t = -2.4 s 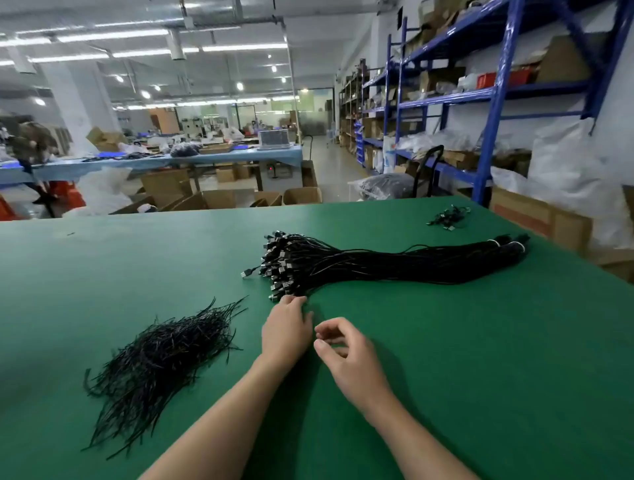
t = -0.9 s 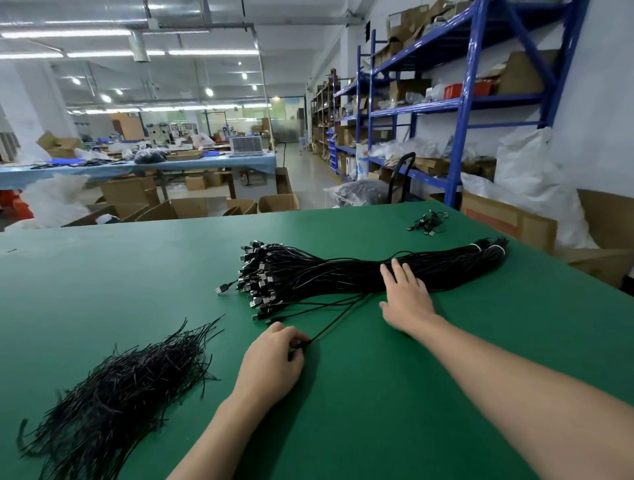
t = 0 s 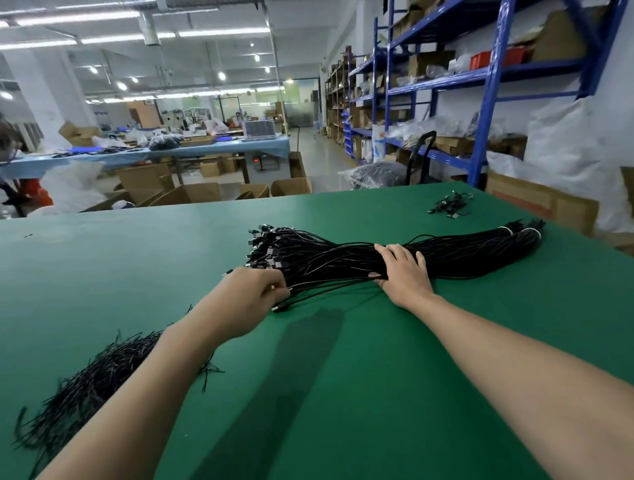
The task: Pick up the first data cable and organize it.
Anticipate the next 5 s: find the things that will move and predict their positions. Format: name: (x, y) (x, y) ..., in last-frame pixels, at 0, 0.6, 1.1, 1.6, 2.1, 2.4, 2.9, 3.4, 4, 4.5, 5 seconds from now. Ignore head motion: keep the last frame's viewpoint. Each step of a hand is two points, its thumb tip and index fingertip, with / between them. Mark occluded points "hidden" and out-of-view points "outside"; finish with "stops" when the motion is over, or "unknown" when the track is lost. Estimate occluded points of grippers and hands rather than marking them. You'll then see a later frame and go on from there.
black USB data cable: (332, 283) (278, 307) (366, 368) (304, 434) (264, 356) (269, 380) (349, 383) (345, 399) (359, 412) (352, 383) (385, 394)
left hand: (285, 287)/(280, 300) (263, 317)/(260, 336) (353, 394)/(361, 420) (303, 320)/(320, 332) (236, 243)/(256, 242) (249, 278)/(262, 281) (334, 373)/(359, 358) (336, 399)/(360, 401) (351, 418)/(362, 415) (332, 358)/(337, 355) (359, 387)/(381, 424)
right hand: (377, 276)/(380, 241) (365, 289)/(352, 256) (352, 309)/(344, 318) (277, 381)/(282, 387) (355, 474)/outside (355, 463)/(330, 473) (368, 438)/(355, 437) (364, 368)/(353, 354) (357, 339)/(333, 352) (356, 378)/(334, 411) (388, 351)/(359, 353)

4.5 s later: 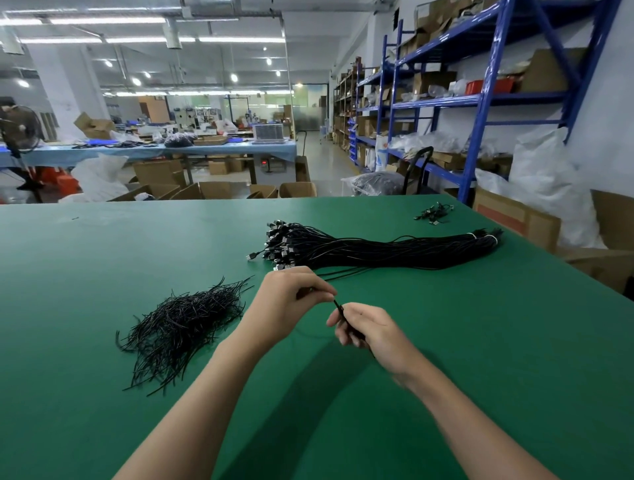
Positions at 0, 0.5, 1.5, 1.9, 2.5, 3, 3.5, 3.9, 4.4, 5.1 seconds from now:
black USB data cable: (341, 310) (359, 315) (340, 333) (348, 330) (344, 320) (333, 336) (334, 348) (335, 354) (334, 345) (352, 330)
left hand: (330, 294)/(333, 293) (345, 316)/(356, 331) (324, 317)/(326, 316) (334, 329)/(347, 341) (349, 342)/(341, 339) (330, 345)/(325, 344) (334, 354)/(338, 339) (337, 354)/(334, 356) (319, 337)/(319, 344) (338, 335)/(335, 331)
right hand: (343, 309)/(329, 326) (362, 289)/(346, 291) (334, 323)/(327, 341) (344, 312)/(334, 315) (343, 326)/(336, 334) (336, 341)/(342, 360) (338, 350)/(343, 368) (335, 352)/(338, 364) (346, 325)/(346, 332) (357, 309)/(334, 322)

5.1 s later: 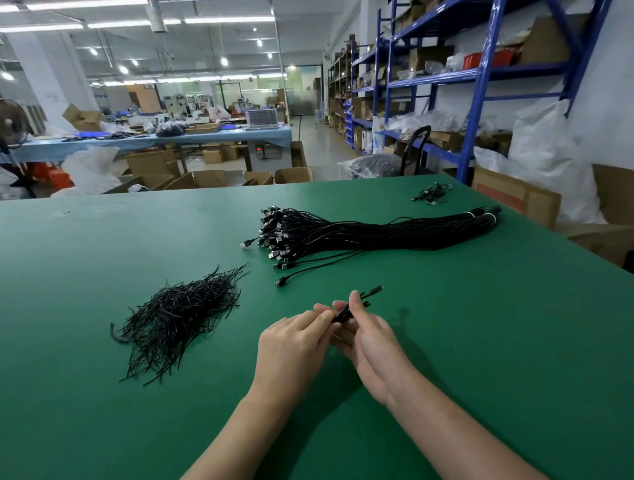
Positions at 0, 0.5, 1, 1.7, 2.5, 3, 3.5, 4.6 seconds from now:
black USB data cable: (347, 313) (360, 310) (326, 309) (328, 321) (313, 317) (312, 320) (314, 318) (333, 315)
left hand: (333, 318)/(330, 314) (346, 333)/(341, 330) (333, 311)/(340, 306) (321, 309)/(334, 323) (320, 312)/(322, 332) (317, 313)/(328, 321) (319, 314)/(332, 324) (231, 298)/(231, 298)
right hand: (352, 292)/(329, 305) (351, 302)/(339, 322) (335, 314)/(324, 308) (324, 324)/(325, 345) (318, 327)/(315, 344) (315, 328)/(321, 350) (319, 324)/(322, 346) (336, 316)/(336, 340)

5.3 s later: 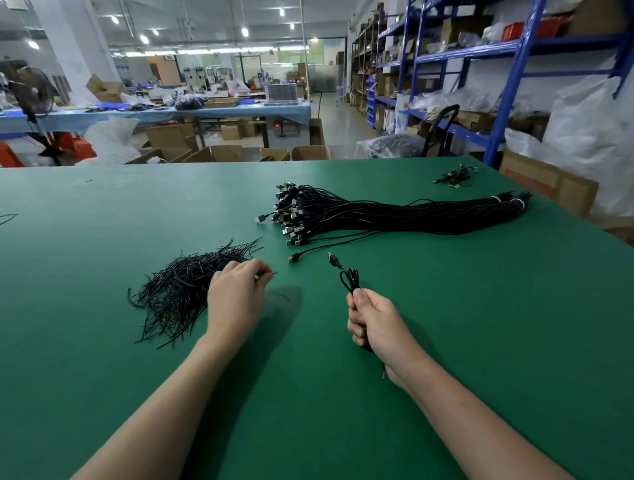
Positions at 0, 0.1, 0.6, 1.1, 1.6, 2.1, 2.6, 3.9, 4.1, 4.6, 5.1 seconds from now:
black USB data cable: (354, 289) (352, 290) (350, 291) (341, 296) (359, 292) (357, 288) (327, 300) (316, 303) (326, 294) (333, 295) (335, 294)
black twist tie: hidden hidden (328, 302) (329, 291) (339, 300) (347, 303) hidden (328, 296) (339, 291) (338, 289) (332, 299)
left hand: (267, 272)/(266, 274) (248, 270)/(248, 271) (318, 285)/(318, 285) (324, 289)/(322, 292) (341, 308)/(339, 310) (322, 291)/(335, 292) (326, 293)/(332, 303) (318, 294)/(326, 292) (316, 289)/(327, 283) (322, 300)/(332, 297) (324, 309)/(332, 300)
right hand: (355, 292)/(350, 312) (354, 293)/(349, 312) (349, 291)/(341, 310) (342, 294)/(328, 311) (360, 287)/(347, 302) (357, 285)/(346, 301) (330, 303)/(329, 325) (319, 307)/(326, 328) (331, 298)/(321, 317) (335, 300)/(327, 318) (334, 294)/(331, 316)

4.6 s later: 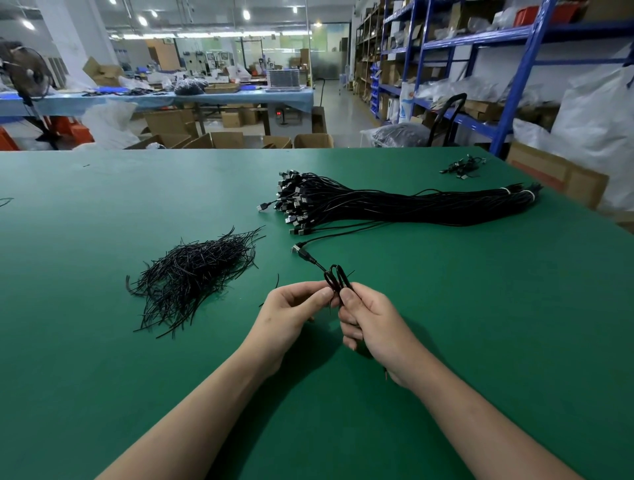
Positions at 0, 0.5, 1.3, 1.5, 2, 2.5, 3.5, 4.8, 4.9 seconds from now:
black USB data cable: (340, 286) (343, 284) (332, 287) (333, 287) (330, 283) (330, 291) (329, 304) stops
black twist tie: (346, 280) (340, 290) (344, 293) (346, 293) (345, 287) (341, 289) (339, 302) stops
left hand: (329, 291)/(339, 288) (331, 301)/(340, 291) (337, 300)/(338, 297) (340, 298)/(340, 292) (338, 285)/(341, 289) (334, 286)/(338, 289) (340, 297)/(344, 300) (335, 298)/(339, 308) (335, 298)/(338, 311)
right hand: (342, 291)/(333, 309) (342, 285)/(338, 308) (330, 301)/(319, 305) (336, 301)/(329, 303) (336, 298)/(335, 315) (349, 283)/(344, 282) (338, 299)/(339, 306) (345, 299)/(343, 296) (345, 300)/(345, 298)

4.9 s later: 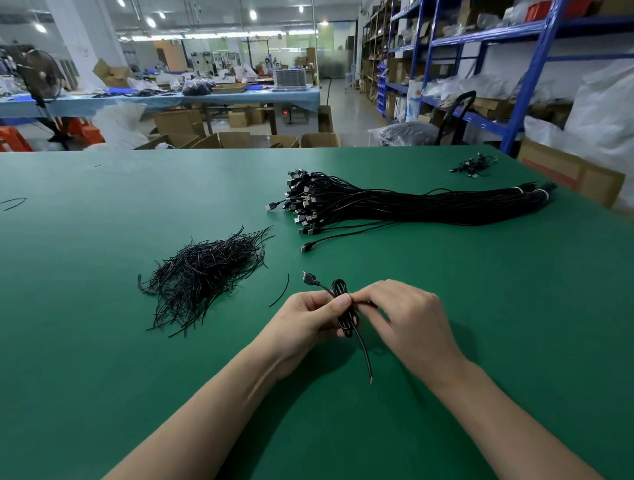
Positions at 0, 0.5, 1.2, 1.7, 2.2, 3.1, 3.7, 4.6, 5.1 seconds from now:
black USB data cable: (345, 307) (345, 308) (346, 307) (346, 307) (353, 295) (353, 284) (343, 299) (346, 292) (355, 295)
black twist tie: (354, 302) (354, 304) (356, 303) (355, 304) (358, 293) (358, 285) (353, 293) (354, 293) (360, 292)
left hand: (348, 298)/(351, 311) (349, 301)/(349, 289) (354, 305)/(353, 290) (354, 305)/(356, 290) (337, 290)/(336, 262) (339, 283)/(348, 266) (350, 287)/(344, 284) (350, 288)/(342, 309) (345, 298)/(358, 276)
right hand: (358, 301)/(358, 299) (353, 305)/(350, 306) (356, 302)/(363, 319) (356, 301)/(364, 318) (361, 290)/(367, 307) (364, 286)/(367, 300) (354, 296)/(360, 310) (357, 296)/(360, 310) (365, 291)/(365, 305)

